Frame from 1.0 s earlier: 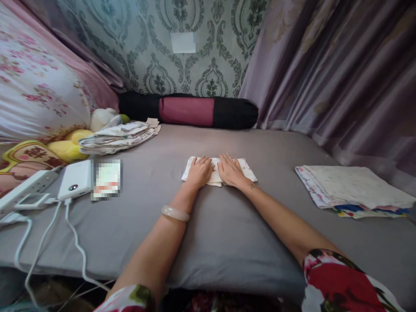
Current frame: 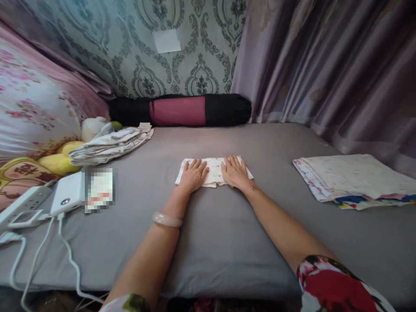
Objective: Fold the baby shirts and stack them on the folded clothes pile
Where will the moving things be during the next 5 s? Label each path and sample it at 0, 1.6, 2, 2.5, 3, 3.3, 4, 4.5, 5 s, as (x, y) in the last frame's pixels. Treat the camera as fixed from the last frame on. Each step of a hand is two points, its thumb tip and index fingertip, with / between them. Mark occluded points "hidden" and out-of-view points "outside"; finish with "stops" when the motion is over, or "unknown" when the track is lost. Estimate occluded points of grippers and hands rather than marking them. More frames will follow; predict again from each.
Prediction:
folded cream patterned baby shirt: (214, 172) (282, 170) outside hidden hidden hidden hidden (343, 137) (343, 137)
right hand: (223, 165)/(226, 158) (267, 163)/(264, 164) (346, 152)/(350, 155) outside (412, 151)/(407, 153) (410, 157)/(397, 155) (370, 159)/(370, 158) (336, 162)/(334, 160) (305, 155)/(304, 147)

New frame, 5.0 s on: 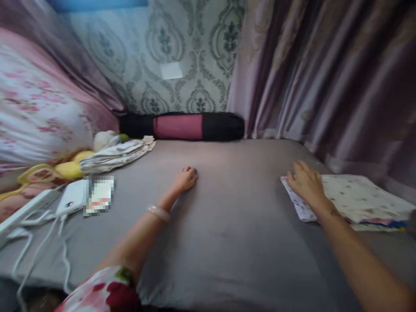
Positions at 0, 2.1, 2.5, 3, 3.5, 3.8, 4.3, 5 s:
white baby shirt with blue trim: (118, 151) (129, 137) (164, 143) (189, 154) (200, 156) (208, 161) (204, 164) (203, 163)
left hand: (197, 176)/(198, 171) (123, 134)/(126, 128) (156, 134)/(159, 130) (191, 145)/(194, 143) (207, 173)/(214, 161) (209, 163)/(213, 161) (208, 164)/(210, 165) (190, 165)/(193, 160)
right hand: (288, 173)/(288, 165) (211, 182)/(214, 175) (211, 180)/(213, 173) (209, 156)/(209, 163) (239, 144)/(238, 146) (248, 149)/(243, 147) (215, 157)/(211, 151) (222, 154)/(223, 156)

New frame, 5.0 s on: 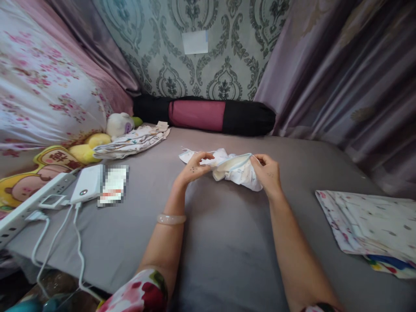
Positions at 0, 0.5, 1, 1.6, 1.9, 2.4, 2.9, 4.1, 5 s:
white baby shirt with blue trim: (233, 169) (233, 169) (230, 164) (228, 187) (233, 165) (239, 157) (237, 149) (224, 181) (219, 200)
left hand: (211, 166)/(215, 160) (217, 165)/(217, 164) (203, 143)/(205, 144) (200, 135)/(192, 138) (201, 121)/(199, 126) (216, 109)/(213, 113) unknown
right hand: (251, 157)/(250, 158) (252, 158)/(251, 159) (258, 152)/(254, 150) (268, 143)/(265, 148) (280, 130)/(273, 135) (279, 118)/(274, 124) (275, 112)/(272, 119) (283, 140)/(273, 143) (235, 169)/(235, 170)

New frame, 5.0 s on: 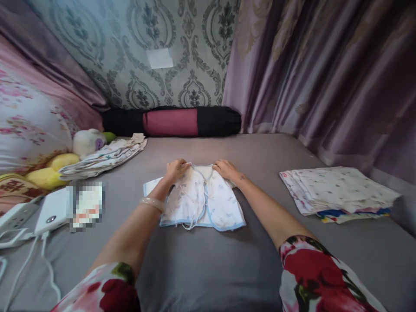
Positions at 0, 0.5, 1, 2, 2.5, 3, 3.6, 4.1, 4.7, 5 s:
white baby shirt with blue trim: (203, 198) (204, 187) (203, 178) (204, 174) stops
left hand: (189, 164)/(187, 166) (189, 156)/(188, 158) (191, 149)/(189, 152) (215, 160)/(217, 156) (214, 160)/(216, 155) (213, 160)/(216, 155) (213, 160)/(215, 155) (213, 160)/(214, 154) (187, 150)/(190, 146) (154, 161)/(152, 160)
right hand: (213, 166)/(213, 168) (213, 158)/(214, 160) (211, 152)/(213, 152) (225, 146)/(224, 155) (226, 155)/(227, 153) (240, 157)/(246, 156) (250, 155)/(248, 155) (213, 154)/(209, 154) (213, 160)/(213, 153) (212, 162)/(211, 156)

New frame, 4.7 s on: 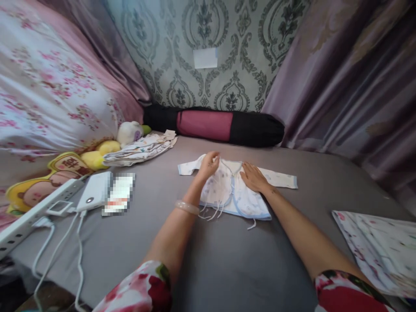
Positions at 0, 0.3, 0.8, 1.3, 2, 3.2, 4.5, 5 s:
left hand: (217, 158)/(219, 154) (182, 163)/(180, 161) (182, 166)/(179, 166) (176, 161)/(176, 160) (176, 158)/(177, 155) (227, 209)/(224, 202) (206, 186)/(208, 185) (197, 193)/(194, 197)
right hand: (242, 173)/(242, 165) (240, 175)/(240, 168) (220, 156)/(222, 159) (221, 156)/(222, 158) (221, 157)/(222, 157) (232, 204)/(234, 198) (238, 194)/(232, 194) (252, 208)/(258, 220)

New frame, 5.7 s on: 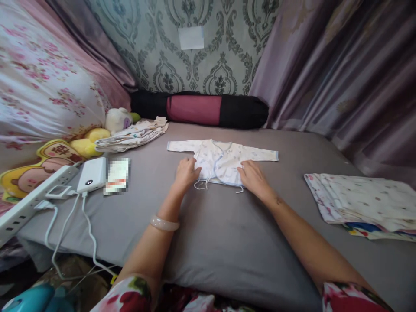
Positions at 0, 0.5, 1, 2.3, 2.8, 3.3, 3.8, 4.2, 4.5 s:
left hand: (200, 169)/(198, 164) (218, 164)/(215, 165) (215, 164)/(215, 167) (213, 167)/(213, 168) (223, 166)/(224, 161) (232, 174)/(223, 161) (226, 177)/(223, 162) (217, 172)/(218, 160) (196, 155)/(197, 153)
right hand: (238, 170)/(239, 168) (224, 174)/(228, 167) unknown

